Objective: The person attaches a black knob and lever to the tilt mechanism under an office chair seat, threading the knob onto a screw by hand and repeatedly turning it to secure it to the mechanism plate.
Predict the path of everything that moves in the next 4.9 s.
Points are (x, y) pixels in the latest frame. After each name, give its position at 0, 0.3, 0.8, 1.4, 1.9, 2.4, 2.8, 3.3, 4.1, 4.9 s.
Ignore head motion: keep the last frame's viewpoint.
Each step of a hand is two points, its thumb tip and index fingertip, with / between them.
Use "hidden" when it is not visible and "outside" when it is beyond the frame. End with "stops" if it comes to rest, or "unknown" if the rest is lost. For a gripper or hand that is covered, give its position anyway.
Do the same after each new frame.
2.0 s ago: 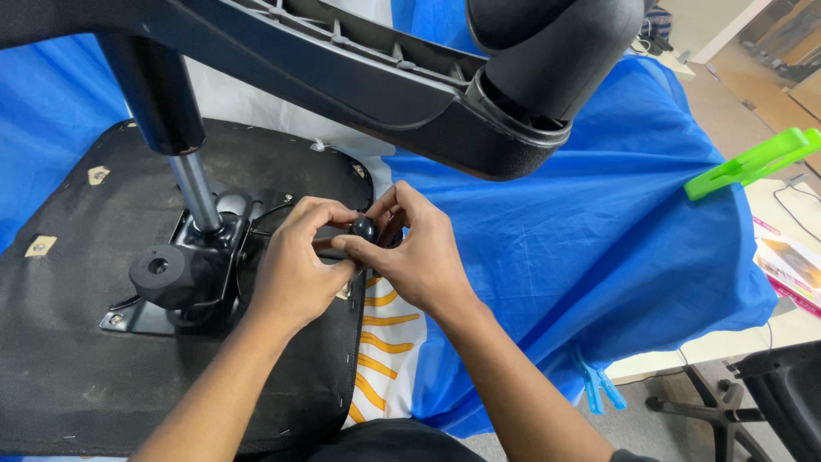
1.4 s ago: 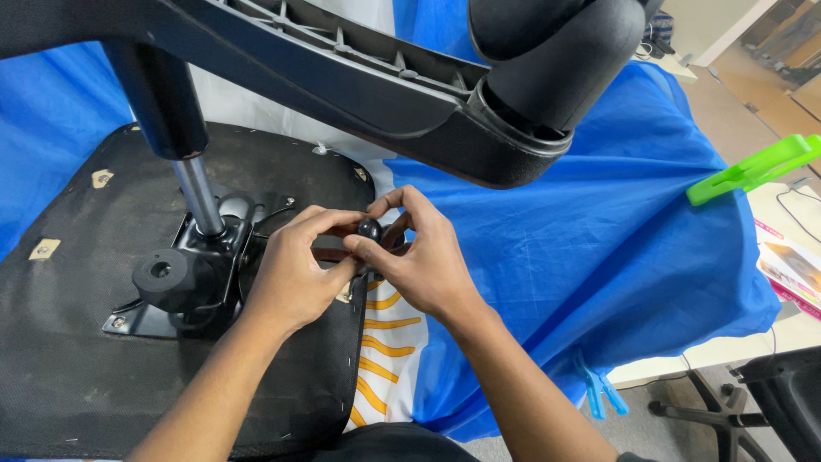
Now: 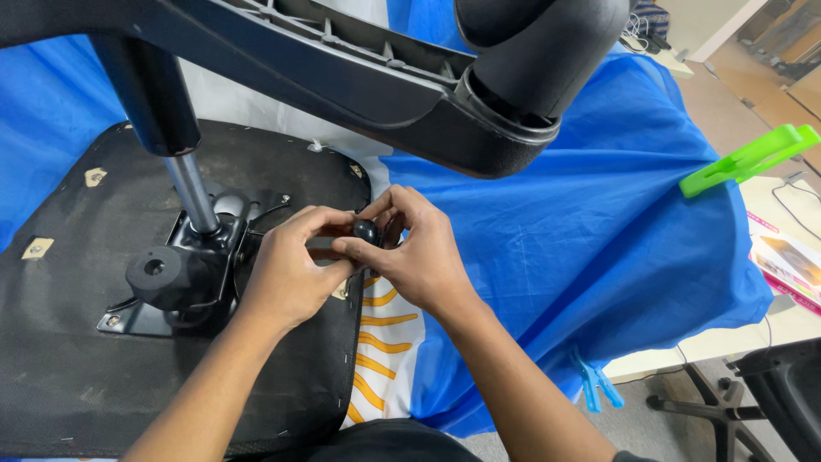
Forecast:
right hand: (341, 245)/(365, 225) (347, 237)/(355, 213) (345, 240)/(353, 215) (340, 235)/(372, 220) (338, 252)/(363, 229) (340, 248)/(369, 226) (337, 249)/(358, 226) (334, 248)/(362, 230) (340, 233)/(353, 213) (348, 235)/(355, 215)

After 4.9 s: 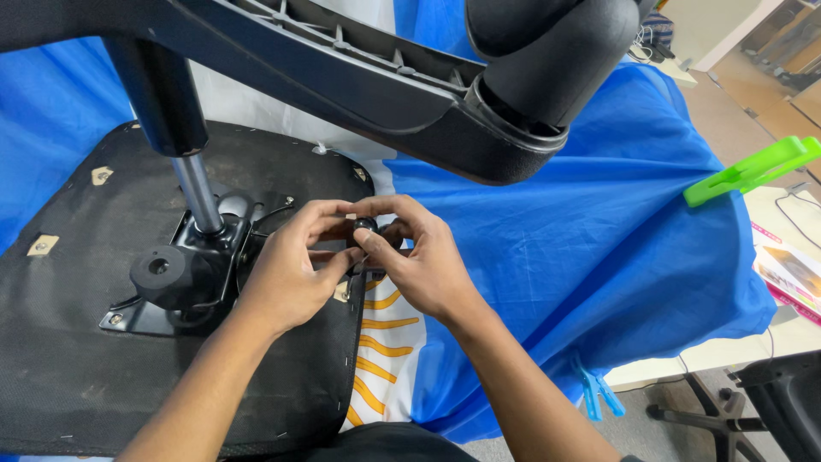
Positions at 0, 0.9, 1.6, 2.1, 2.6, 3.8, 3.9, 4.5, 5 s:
black ball-shaped knob: (364, 228) (365, 231) (363, 232) (366, 235) (361, 242) (345, 256) (349, 257) (360, 268) (358, 270)
left hand: (355, 256)/(352, 213) (355, 257)/(359, 214) (364, 265)/(356, 211) (366, 265)/(357, 227) (358, 265)/(358, 227) (344, 282)/(334, 225) (342, 280)/(331, 231) (354, 296)/(351, 251) (359, 300)/(355, 252)
right hand: (351, 237)/(359, 218) (356, 236)/(363, 216) (345, 235)/(363, 218) (347, 244)/(366, 228) (340, 255)/(365, 232) (349, 277)/(351, 234) (347, 278)/(340, 237) (342, 287)/(355, 254) (340, 290)/(364, 258)

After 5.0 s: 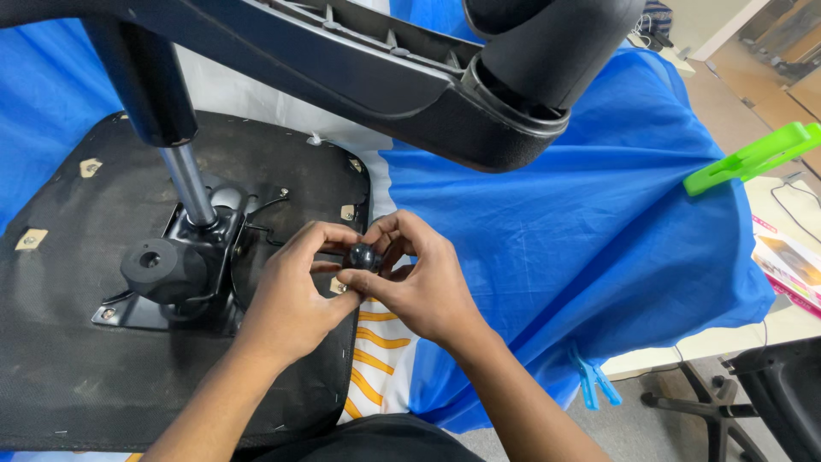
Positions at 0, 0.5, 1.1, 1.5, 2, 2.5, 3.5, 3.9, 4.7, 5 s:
black ball-shaped knob: (361, 257) (358, 252) (366, 245) (369, 252) (364, 239) (365, 237) (360, 237) stops
left hand: (361, 287)/(357, 239) (356, 279)/(355, 234) (355, 277)/(361, 219) (354, 280)/(347, 221) (356, 269)/(360, 218) (352, 265)/(352, 199) (358, 264)/(349, 212) (350, 263)/(349, 201) (354, 266)/(355, 220) (355, 264)/(350, 217)
right hand: (342, 276)/(366, 245) (344, 271)/(367, 238) (347, 262)/(367, 235) (340, 269)/(373, 241) (355, 261)/(369, 228) (358, 254)/(361, 218) (351, 260)/(361, 228) (363, 258)/(368, 221) (345, 259)/(370, 233) (354, 252)/(367, 227)

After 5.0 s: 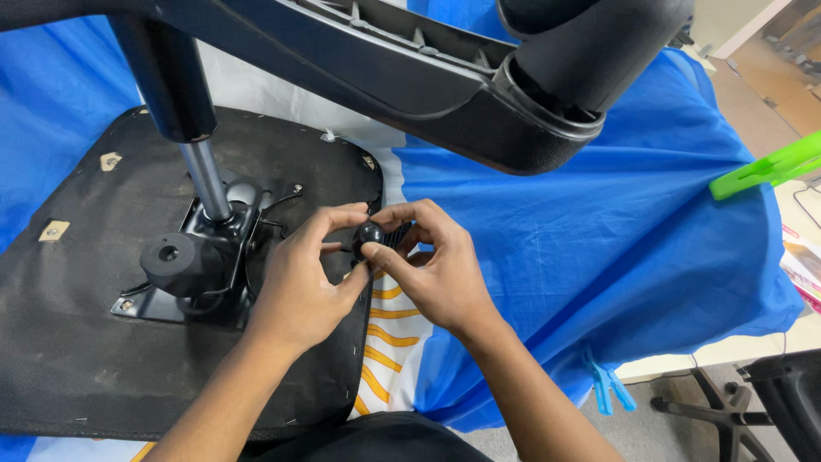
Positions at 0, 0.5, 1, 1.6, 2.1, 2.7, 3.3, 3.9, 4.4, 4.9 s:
black ball-shaped knob: (368, 235) (375, 237) (384, 246) (378, 230) (384, 234) (374, 230) (376, 237) (383, 229) (369, 227) (366, 228)
left hand: (366, 263)/(362, 216) (371, 266)/(362, 204) (375, 272)/(374, 231) (370, 257)/(369, 195) (376, 262)/(373, 222) (375, 259)/(359, 175) (368, 262)/(369, 215) (367, 253)/(366, 210) (364, 256)/(361, 185) (359, 256)/(351, 192)
right hand: (365, 251)/(378, 225) (359, 250)/(383, 225) (355, 257)/(393, 239) (375, 246)/(385, 218) (367, 247)/(381, 222) (367, 243)/(371, 218) (350, 249)/(377, 231) (371, 235)/(381, 216) (364, 241)/(373, 211) (364, 247)/(376, 212)

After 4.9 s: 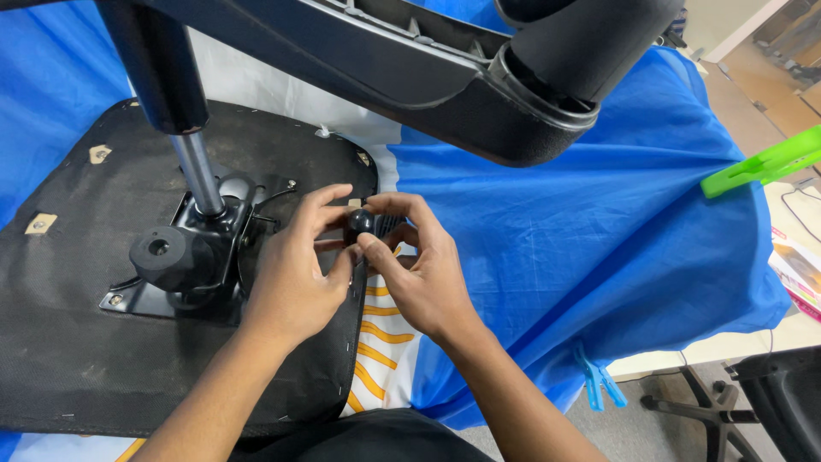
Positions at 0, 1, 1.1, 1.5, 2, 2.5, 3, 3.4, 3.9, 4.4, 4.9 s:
black ball-shaped knob: (361, 225) (375, 239) (375, 236) (373, 236) (369, 235) (361, 232) (371, 240) stops
left hand: (354, 252)/(345, 188) (374, 268)/(365, 205) (370, 265)/(363, 195) (374, 263)/(359, 204) (360, 262)/(352, 199) (358, 262)/(359, 214) (368, 268)/(368, 215) (376, 268)/(358, 213) (375, 274)/(361, 228) (373, 270)/(361, 213) (384, 271)/(360, 200)
right hand: (359, 243)/(371, 208) (367, 247)/(379, 225) (370, 245)/(369, 224) (371, 245)/(381, 221) (348, 258)/(374, 223) (362, 249)/(383, 232) (350, 250)/(380, 231) (350, 245)/(377, 233) (344, 254)/(369, 233) (350, 250)/(363, 224) (354, 247)/(364, 228)

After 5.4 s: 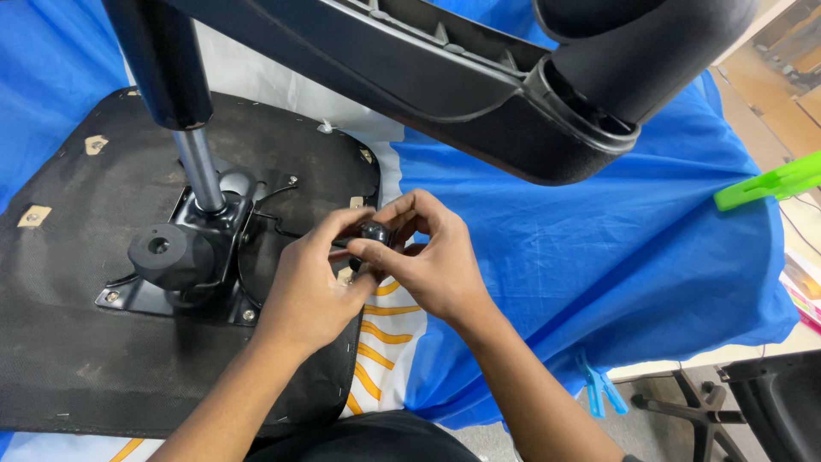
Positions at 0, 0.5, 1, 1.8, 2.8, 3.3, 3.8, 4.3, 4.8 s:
left hand: (374, 272)/(371, 216) (368, 274)/(369, 226) (383, 264)/(372, 228) (369, 257)/(358, 184) (369, 243)/(356, 204) (367, 262)/(364, 203) (368, 255)/(368, 197) (354, 261)/(365, 200) (368, 261)/(361, 208)
right hand: (353, 245)/(377, 225) (348, 255)/(377, 234) (353, 243)/(388, 231) (360, 234)/(364, 215) (382, 234)/(367, 201) (357, 249)/(385, 225) (367, 236)/(375, 212) (349, 255)/(373, 211) (360, 241)/(371, 215)

